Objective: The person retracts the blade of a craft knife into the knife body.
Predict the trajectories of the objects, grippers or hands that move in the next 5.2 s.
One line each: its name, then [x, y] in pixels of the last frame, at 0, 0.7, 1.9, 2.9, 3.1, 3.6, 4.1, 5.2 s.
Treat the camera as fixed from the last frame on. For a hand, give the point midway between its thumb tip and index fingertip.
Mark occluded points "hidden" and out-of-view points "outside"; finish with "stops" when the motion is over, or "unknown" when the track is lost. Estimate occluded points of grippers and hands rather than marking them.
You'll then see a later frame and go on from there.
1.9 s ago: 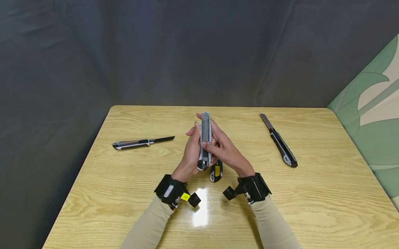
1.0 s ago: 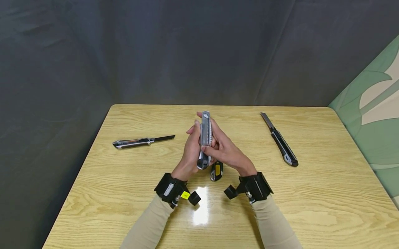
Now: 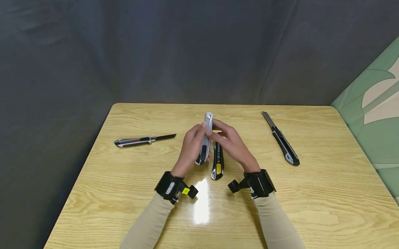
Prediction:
silver metal craft knife: [205, 139] [201, 149] [202, 160] [202, 160] [202, 160] [202, 160] [202, 160] hidden
white and black craft knife: [140, 140] [140, 140] [140, 140] [142, 139] [151, 135] [194, 138] [209, 137] [214, 138]
left hand: [212, 126] [206, 141] [197, 145] [154, 139] [161, 135] [200, 128] [213, 129] [219, 134]
right hand: [213, 124] [220, 124] [220, 131] [208, 137] [208, 137] [209, 125] [212, 120] [215, 117]

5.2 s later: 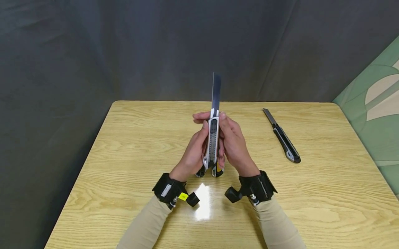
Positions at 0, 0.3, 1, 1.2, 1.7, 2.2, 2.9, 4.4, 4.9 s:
white and black craft knife: [213, 138] [210, 139] [209, 139] [210, 139] [208, 140] [207, 140] [206, 139] stops
left hand: [219, 132] [217, 134] [215, 131] [216, 131] [214, 132] [212, 133] [211, 129] stops
right hand: [215, 116] [213, 117] [211, 124] [211, 124] [209, 124] [208, 125] [206, 126] [203, 128] [203, 128]

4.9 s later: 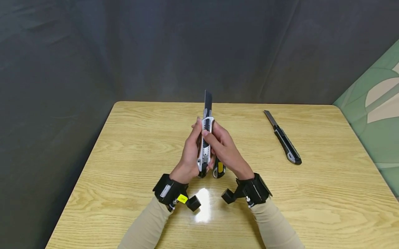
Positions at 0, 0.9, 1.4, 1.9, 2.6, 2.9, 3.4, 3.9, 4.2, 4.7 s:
right hand: [205, 129] [203, 131] [202, 132] [202, 133] [202, 135] [203, 135] stops

